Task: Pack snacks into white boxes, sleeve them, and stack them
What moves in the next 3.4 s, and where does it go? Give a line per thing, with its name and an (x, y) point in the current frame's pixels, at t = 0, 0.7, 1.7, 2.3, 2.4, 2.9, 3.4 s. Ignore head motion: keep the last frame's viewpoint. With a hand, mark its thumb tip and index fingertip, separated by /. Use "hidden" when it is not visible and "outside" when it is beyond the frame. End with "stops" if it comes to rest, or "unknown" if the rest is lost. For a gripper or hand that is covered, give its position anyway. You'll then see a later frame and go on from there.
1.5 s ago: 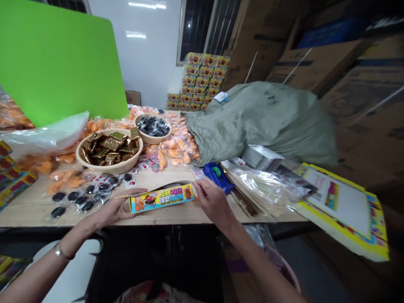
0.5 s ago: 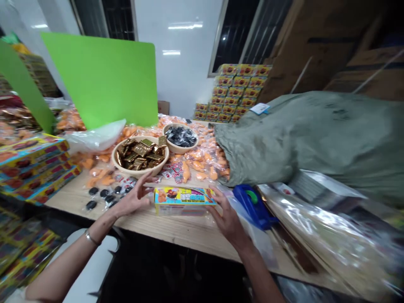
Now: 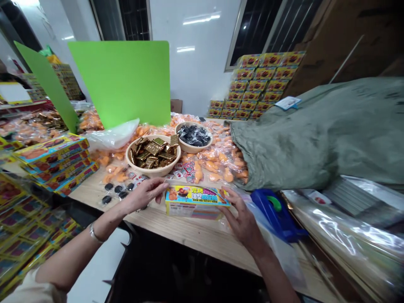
colorful printed snack box: (196, 200) (200, 193) (199, 193) (206, 195) stops
left hand: (169, 185)/(165, 194) (181, 179)/(181, 175) (178, 189)/(186, 183) (189, 189)/(201, 188) stops

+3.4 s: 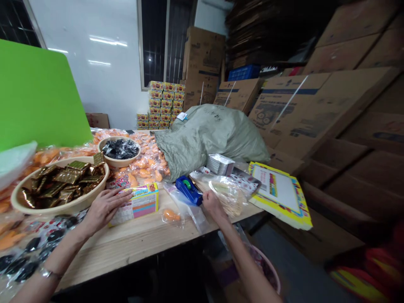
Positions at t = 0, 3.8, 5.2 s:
colorful printed snack box: (136, 203) outside outside
left hand: (119, 205)/(132, 196) outside outside
right hand: (206, 195)/(202, 197) (160, 270)/(162, 277) outside

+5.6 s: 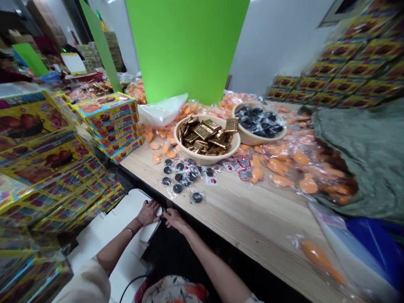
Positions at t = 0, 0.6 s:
left hand: (161, 215)/(162, 204) (152, 211)/(155, 206)
right hand: (164, 213)/(164, 211) (159, 204)/(157, 203)

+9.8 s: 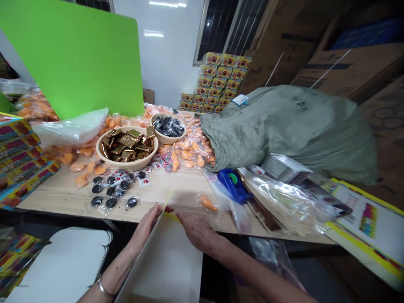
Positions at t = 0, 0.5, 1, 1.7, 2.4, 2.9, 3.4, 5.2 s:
white folding box with yellow flaps: (165, 261) (172, 210) (174, 195) (192, 184) (183, 184) stops
wrapped black round cookie: hidden hidden hidden hidden hidden (106, 199) (111, 205) (164, 189)
small red and white sachet: hidden hidden hidden hidden hidden hidden (146, 177) (168, 208)
right hand: (186, 226)/(175, 218) (201, 205)/(192, 189) (201, 205)/(197, 184) (206, 198)/(208, 194) (166, 196)/(164, 198) (150, 183)/(141, 179) (144, 181)/(145, 177) (164, 212)/(162, 217)

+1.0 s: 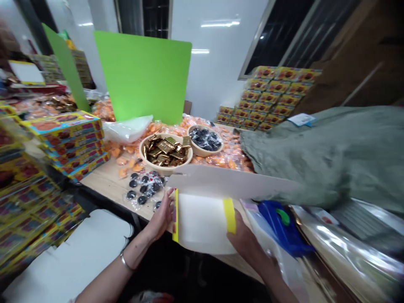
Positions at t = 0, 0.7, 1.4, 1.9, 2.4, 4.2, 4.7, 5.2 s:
white folding box with yellow flaps: (205, 212) (223, 205) (219, 205) stops
wrapped black round cookie: hidden hidden hidden (141, 195) (143, 202) (195, 202) (199, 207) hidden
small red and white sachet: hidden hidden hidden hidden (175, 184) (196, 224) stops
gold chocolate bar: hidden hidden hidden hidden hidden hidden (188, 165) (202, 206)
left hand: (169, 194)/(175, 190) (178, 194)/(179, 192) (175, 185)/(179, 187) (148, 193)/(148, 189) (149, 202)/(150, 198) unknown
right hand: (233, 235)/(230, 208) (241, 228)/(243, 225) (197, 210)/(192, 212) (180, 191)/(171, 185) (173, 187)/(174, 184) (191, 227)/(187, 231) (200, 207)/(196, 204) (333, 263)/(317, 259)

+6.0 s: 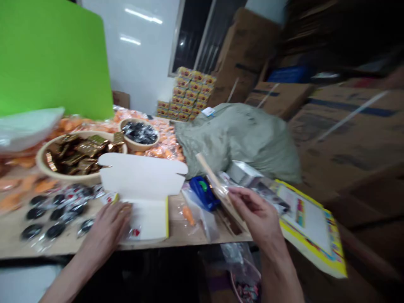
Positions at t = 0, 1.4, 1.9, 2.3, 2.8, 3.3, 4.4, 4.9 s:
white folding box with yellow flaps: (142, 202) (126, 210) (127, 203) (128, 198) stops
wrapped wooden sticks: (218, 187) (134, 214) (134, 214) (134, 214) (134, 214) hidden hidden hidden
wrapped orange drumstick: hidden hidden hidden hidden (194, 159) (131, 203) hidden (139, 209)
wrapped orange drumstick: hidden hidden hidden hidden (202, 164) (151, 203) hidden (149, 210)
wrapped orange snack piece: hidden hidden hidden hidden hidden (4, 205) outside outside
left hand: (124, 221)/(131, 212) (133, 262)/(135, 248) unknown
right hand: (228, 194)/(225, 189) (193, 170)/(189, 167) (181, 150)/(184, 148) unknown

